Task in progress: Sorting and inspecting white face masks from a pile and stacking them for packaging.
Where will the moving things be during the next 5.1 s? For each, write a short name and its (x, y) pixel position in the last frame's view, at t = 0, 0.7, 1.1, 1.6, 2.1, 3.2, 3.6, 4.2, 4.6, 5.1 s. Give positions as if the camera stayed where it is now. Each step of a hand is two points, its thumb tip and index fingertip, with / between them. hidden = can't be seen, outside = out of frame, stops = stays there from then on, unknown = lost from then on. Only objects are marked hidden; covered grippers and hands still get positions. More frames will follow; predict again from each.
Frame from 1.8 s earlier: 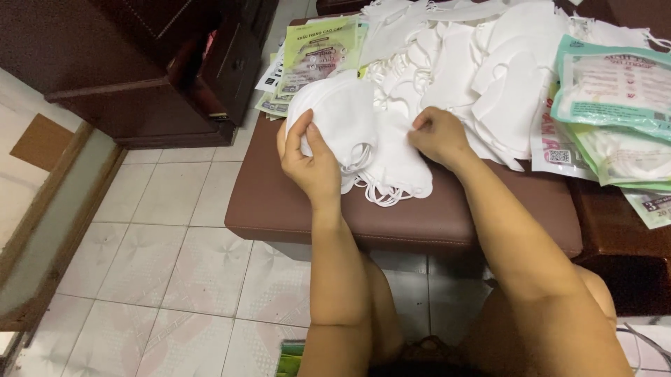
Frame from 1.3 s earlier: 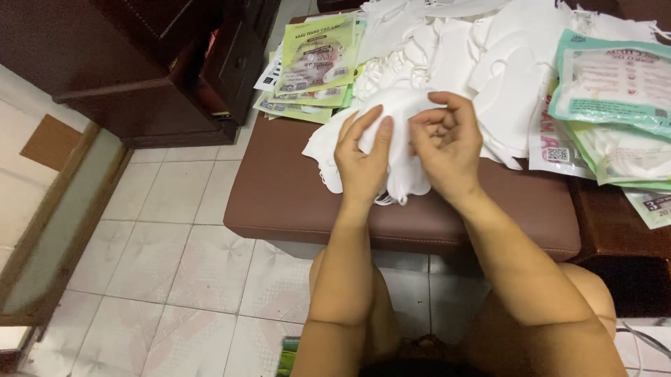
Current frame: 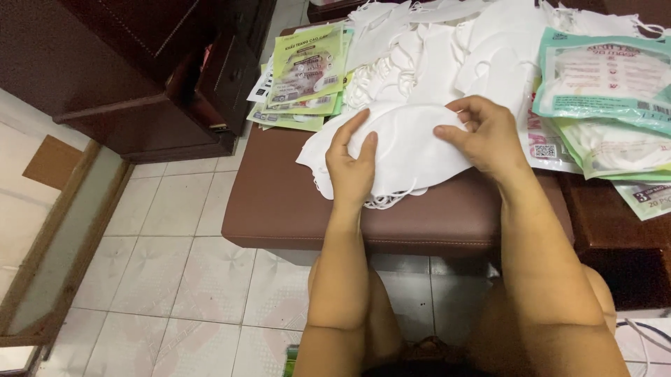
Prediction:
stack of white face masks: (409, 147) (377, 142) (311, 125) (325, 128) (384, 131) (413, 159) (424, 156) (413, 154) (423, 150) (418, 158)
white face mask: hidden (411, 176) (391, 160) (423, 97) (409, 151) hidden hidden hidden hidden hidden
left hand: (374, 135)/(366, 113) (348, 131)/(328, 108) (281, 134)/(272, 125) (310, 129)/(305, 116) (376, 131)/(363, 114) (398, 134)/(355, 104) (425, 151)/(366, 98) (387, 136)/(398, 128) (415, 167)/(420, 136) (408, 151)/(408, 135)
right hand: (435, 134)/(449, 113) (448, 105)/(450, 102) (405, 169)/(417, 141) (429, 121)/(425, 115) (395, 168)/(379, 155) (421, 154)/(434, 133) (447, 134)/(454, 115) (457, 153)/(455, 137) (456, 165)/(452, 137) (449, 166)/(447, 153)

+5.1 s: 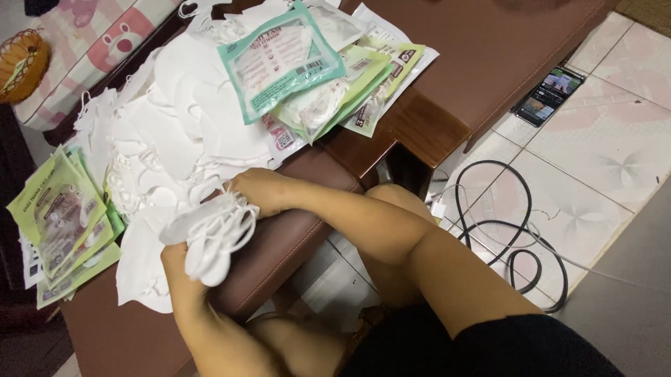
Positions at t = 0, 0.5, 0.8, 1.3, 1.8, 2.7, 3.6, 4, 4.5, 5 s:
stack of white face masks: (210, 230) (209, 226) (205, 226) (179, 226) (188, 236) (187, 225) (182, 228) stops
left hand: (193, 236)/(186, 220) (195, 221)/(176, 211) (196, 217)/(172, 212) (181, 224)/(150, 220) (159, 244)/(168, 225) (166, 235)/(169, 220) stops
right hand: (240, 215)/(232, 204) (236, 225)/(237, 213) (233, 226)/(231, 211) (221, 212)/(211, 188) (219, 223)/(203, 204) (225, 226)/(205, 208) (217, 223)/(214, 222) (218, 234)/(208, 216) (212, 224)/(205, 212) (208, 217)/(202, 194)

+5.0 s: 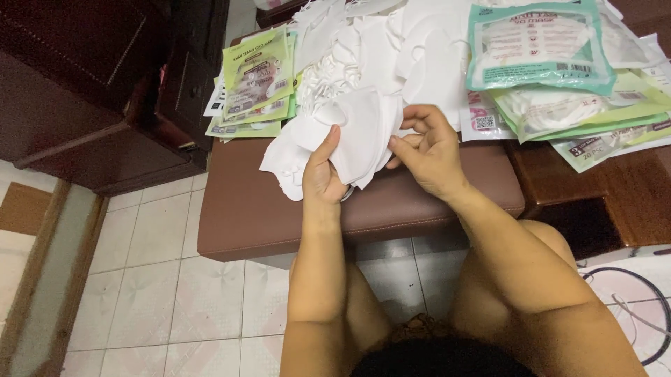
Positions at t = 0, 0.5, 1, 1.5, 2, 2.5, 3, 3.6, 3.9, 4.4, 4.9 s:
stack of white face masks: (354, 133) (356, 133) (356, 133) (355, 133) (355, 133) (356, 133) (353, 133) (278, 127) (277, 126) (281, 125) (285, 127)
white face mask: hidden hidden hidden hidden hidden hidden hidden (339, 155) (342, 154) (357, 155) (368, 160)
left hand: (335, 130)/(344, 122) (336, 130)/(345, 121) (337, 129)/(346, 121) (336, 129)/(346, 122) (336, 130)/(347, 122) (338, 128)/(349, 122) (341, 129)/(333, 117) (271, 132)/(279, 123) (274, 130)/(277, 125) (280, 128)/(273, 129) (286, 124)/(278, 128)
right hand: (392, 137)/(400, 113) (404, 127)/(408, 108) (400, 130)/(400, 118) (397, 135)/(397, 118) (388, 143)/(393, 118) (389, 140)/(389, 127) (390, 137)/(415, 83) (365, 180)/(358, 156) (371, 158)/(366, 154) (362, 189)/(359, 168) (392, 182)/(383, 163)

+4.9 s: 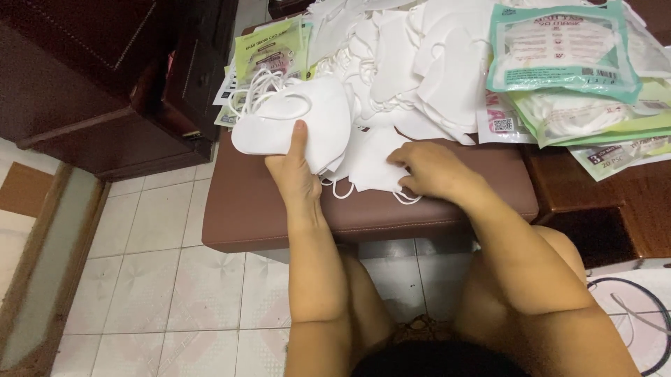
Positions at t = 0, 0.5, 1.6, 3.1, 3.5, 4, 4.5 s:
stack of white face masks: (299, 120) (303, 121) (378, 159) (378, 121) (408, 112) (436, 90) (390, 127)
white face mask: (380, 158) (379, 152) (384, 180) hidden hidden hidden hidden
small pile of white face masks: (296, 155) (296, 155) (296, 155) (296, 155) (296, 155) (336, 155) (342, 164)
left hand: (301, 117)/(291, 121) (306, 118)/(294, 121) (369, 143)/(362, 131) (382, 157)/(376, 141) (351, 147)/(345, 137) (309, 140)/(290, 140) (296, 81)/(288, 77)
right hand: (403, 182)/(394, 163) (382, 183)/(376, 172) (389, 157)/(391, 125) (408, 137)/(427, 92) (418, 129)/(424, 115) (443, 113)/(443, 94) (399, 138)/(404, 126)

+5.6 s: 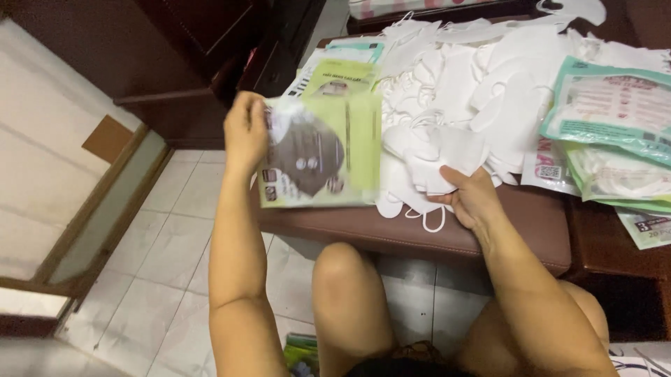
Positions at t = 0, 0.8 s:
light green mask packaging bag: (319, 150) (306, 189)
left hand: (259, 105)/(267, 104) (360, 194)/(335, 168)

